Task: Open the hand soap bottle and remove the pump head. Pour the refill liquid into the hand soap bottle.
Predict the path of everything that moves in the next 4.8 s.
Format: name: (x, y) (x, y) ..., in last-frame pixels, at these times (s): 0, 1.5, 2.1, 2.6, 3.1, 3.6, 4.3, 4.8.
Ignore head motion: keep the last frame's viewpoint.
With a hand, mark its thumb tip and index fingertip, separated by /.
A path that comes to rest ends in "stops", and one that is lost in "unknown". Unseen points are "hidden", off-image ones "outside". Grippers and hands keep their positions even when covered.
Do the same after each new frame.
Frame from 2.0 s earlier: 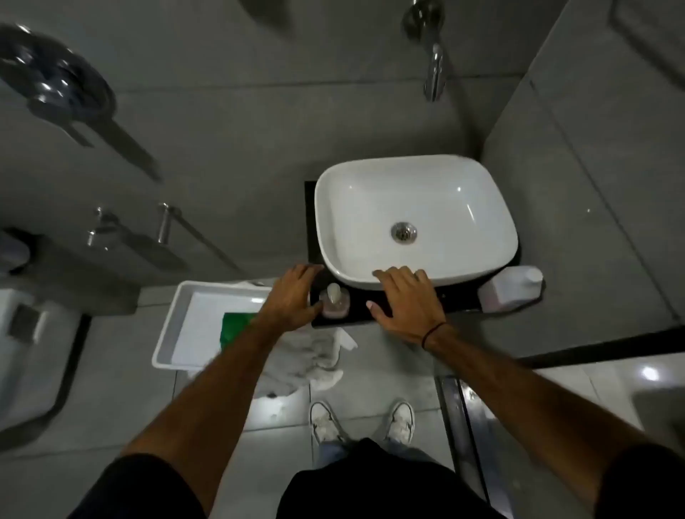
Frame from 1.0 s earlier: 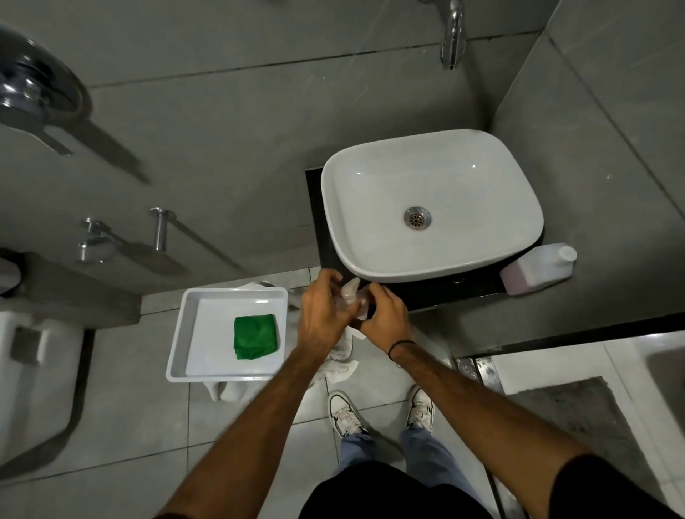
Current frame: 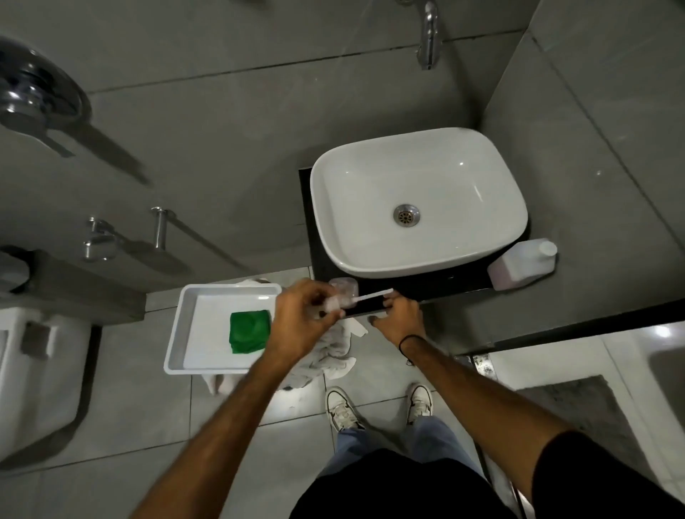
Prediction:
small clear hand soap bottle: (344, 288) (344, 288) (344, 288) (344, 288) (344, 288) (344, 288) (349, 301) (308, 265)
white pump head with tube: (338, 303) (404, 283) stops
white refill bottle with pink liquid: (521, 265) (507, 295) (493, 303) (499, 311) (523, 330) (482, 316) (428, 297) (378, 240)
small white screw cap: (548, 249) hidden hidden hidden (467, 281) stops
left hand: (343, 314)/(334, 296) (520, 297)/(521, 267) (517, 312)/(493, 281) (510, 294)/(497, 290) (468, 293)/(473, 288) (413, 318)/(404, 318) (370, 313)/(340, 299) (337, 278)/(308, 249)
right hand: (368, 319)/(382, 301) (499, 317)/(518, 293) (489, 325)/(508, 300) (489, 332)/(506, 299) (522, 349)/(543, 326) (488, 341)/(501, 317) (430, 321)/(435, 278) (377, 272)/(380, 216)

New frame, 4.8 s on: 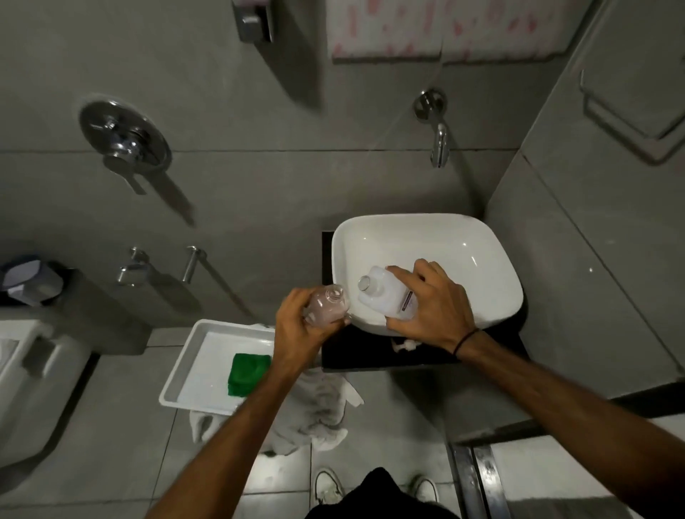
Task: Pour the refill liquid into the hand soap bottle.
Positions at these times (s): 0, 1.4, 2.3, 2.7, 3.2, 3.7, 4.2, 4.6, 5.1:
small clear hand soap bottle: (325, 306) (327, 298) (335, 298) (337, 298) (348, 299) (360, 344) stops
white refill bottle with pink liquid: (389, 294) (375, 272) (381, 271) (383, 272) (398, 284) (494, 338) (512, 338) stops
small white screw cap: (464, 352) (464, 352) (464, 352) (464, 352) (464, 352) (464, 352) (464, 352) (464, 352) (491, 342)
left hand: (350, 320)/(328, 291) (347, 311)/(318, 281) (356, 311)/(326, 283) (358, 311)/(327, 283) (370, 313)/(342, 284) (376, 364)/(359, 336) (374, 363)/(353, 340) (364, 383)/(348, 373) (471, 360)/(479, 349)
right hand: (385, 319)/(392, 272) (393, 307)/(382, 257) (403, 306)/(389, 258) (403, 305)/(389, 258) (398, 311)/(402, 262) (481, 344)/(512, 323) (496, 345)/(529, 339) (495, 348)/(530, 340) (496, 353)/(532, 346)

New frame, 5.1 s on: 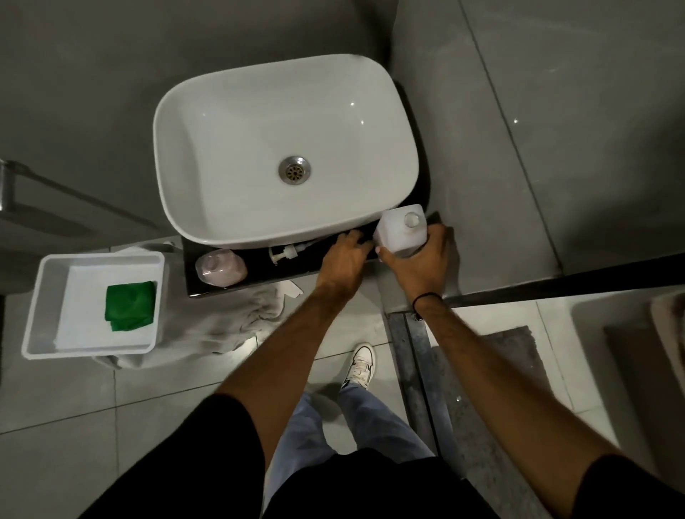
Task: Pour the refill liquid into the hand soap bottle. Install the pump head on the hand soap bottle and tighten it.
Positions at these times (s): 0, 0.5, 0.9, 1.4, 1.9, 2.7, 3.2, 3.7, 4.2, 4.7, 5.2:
small clear hand soap bottle: (222, 269) (222, 269) (222, 269) (222, 269) (222, 269) (222, 269) (222, 269) (219, 269) (221, 277) (244, 294) (270, 299)
white pump head with tube: (288, 253) (288, 253) (288, 253) (288, 253) (288, 253) (303, 252) (243, 288) (113, 271) (179, 271) (204, 289) (243, 304)
small white screw cap: (372, 238) (401, 222) stops
left hand: (356, 261)/(367, 245) (409, 230)/(405, 214) (409, 226)/(419, 206) (425, 242)/(429, 186) (428, 234)/(425, 205) (292, 278)/(289, 255) (249, 296)/(238, 287) (134, 271)/(123, 258) (183, 276)/(187, 268) (223, 294)/(211, 256) (243, 306)/(250, 293)
right hand: (376, 252)/(420, 236) (405, 240)/(421, 227) (387, 242)/(426, 221) unknown

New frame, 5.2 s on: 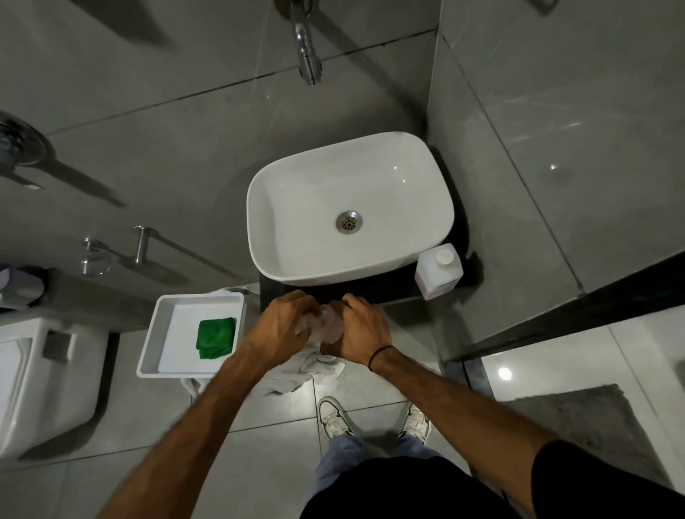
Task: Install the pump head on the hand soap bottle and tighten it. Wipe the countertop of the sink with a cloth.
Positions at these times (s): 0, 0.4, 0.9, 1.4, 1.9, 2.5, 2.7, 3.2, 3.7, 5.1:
small clear hand soap bottle: (329, 325) (335, 329) (326, 334) (309, 327) (296, 318) (279, 302) stops
white pump head with tube: (308, 322) (319, 327) (309, 328) (287, 319) (269, 308) (265, 293) stops
white refill bottle with pink liquid: (438, 272) (438, 272) (438, 272) (438, 272) (438, 272) (438, 272) (438, 272) (438, 272) (437, 271) (145, 348)
small white screw cap: (444, 257) (444, 257) (444, 257) (444, 257) (444, 257) (444, 257) (444, 257) (444, 257) (445, 257) (130, 342)
left hand: (308, 326)/(313, 315) (324, 337)/(331, 306) (315, 330)/(305, 323) (289, 319)/(279, 318) (265, 317)/(283, 296) (264, 315)/(265, 286) (263, 316)/(263, 286) (295, 350)/(288, 343) (437, 296)/(419, 259) (163, 349)/(136, 353)
right hand: (319, 351)/(335, 319) (324, 354)/(337, 318) (318, 360)/(331, 330) (299, 354)/(315, 320) (284, 340)/(302, 316) (282, 315)/(284, 299) (284, 316)/(285, 300) (396, 330)/(406, 317) (467, 306)/(456, 273) (272, 350)/(305, 308)

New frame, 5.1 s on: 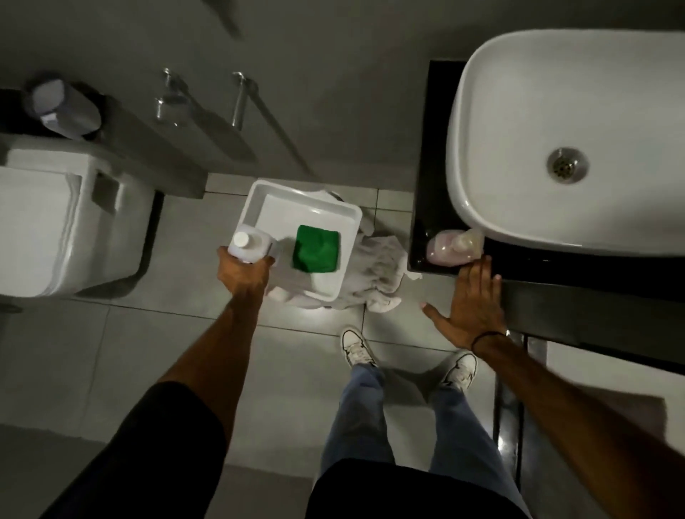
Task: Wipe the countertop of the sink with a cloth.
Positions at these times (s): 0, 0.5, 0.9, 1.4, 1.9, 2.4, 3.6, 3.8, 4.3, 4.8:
small clear hand soap bottle: (447, 248) (447, 248) (447, 248) (447, 248) (447, 248) (447, 249) (378, 255) (410, 258) (455, 258) (465, 253)
white pump head with tube: (471, 242) (471, 242) (471, 242) (471, 242) (471, 242) (470, 243) (387, 248) (428, 252) (477, 254) (495, 249)
folded green cloth: (317, 249) (317, 249) (321, 248) (402, 304) (630, 327) (681, 283) (451, 268) (526, 277) outside (668, 302)
left hand: (277, 256)/(242, 251) (296, 249)/(275, 257) (322, 255)/(310, 257) (409, 315)/(391, 305) (645, 378)/(634, 353) (462, 280)/(436, 231) (409, 274)/(380, 246) (445, 278)/(416, 248) (485, 278)/(462, 250) (492, 273)/(501, 246)
right hand: (423, 302)/(471, 262) (432, 299)/(469, 266) (434, 304)/(471, 263) (482, 317)/(488, 286) (626, 326)/(604, 315) (671, 310)/outside (457, 293)/(438, 254) (539, 306)/(520, 261) outside (660, 330)/(663, 290)

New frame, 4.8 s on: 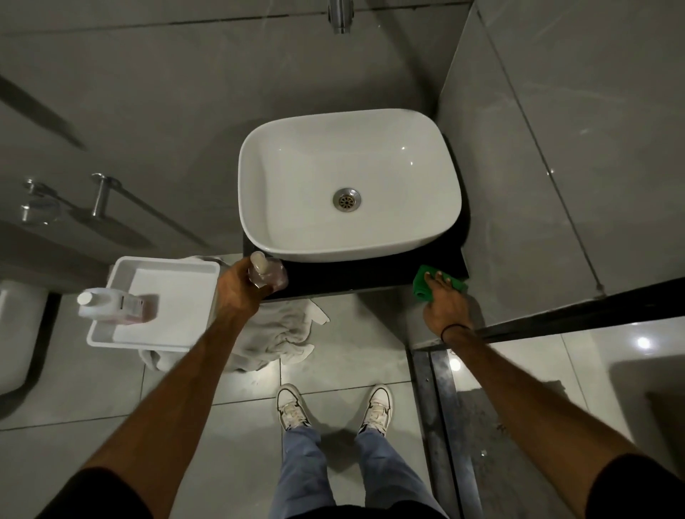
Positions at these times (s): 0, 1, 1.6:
folded green cloth: (435, 282) (180, 317) (184, 305)
left hand: (281, 285)/(273, 261) (172, 315)/(165, 312) (171, 310)/(160, 306)
right hand: (432, 305)/(429, 274) (268, 329)/(300, 277) (272, 326)/(302, 279)

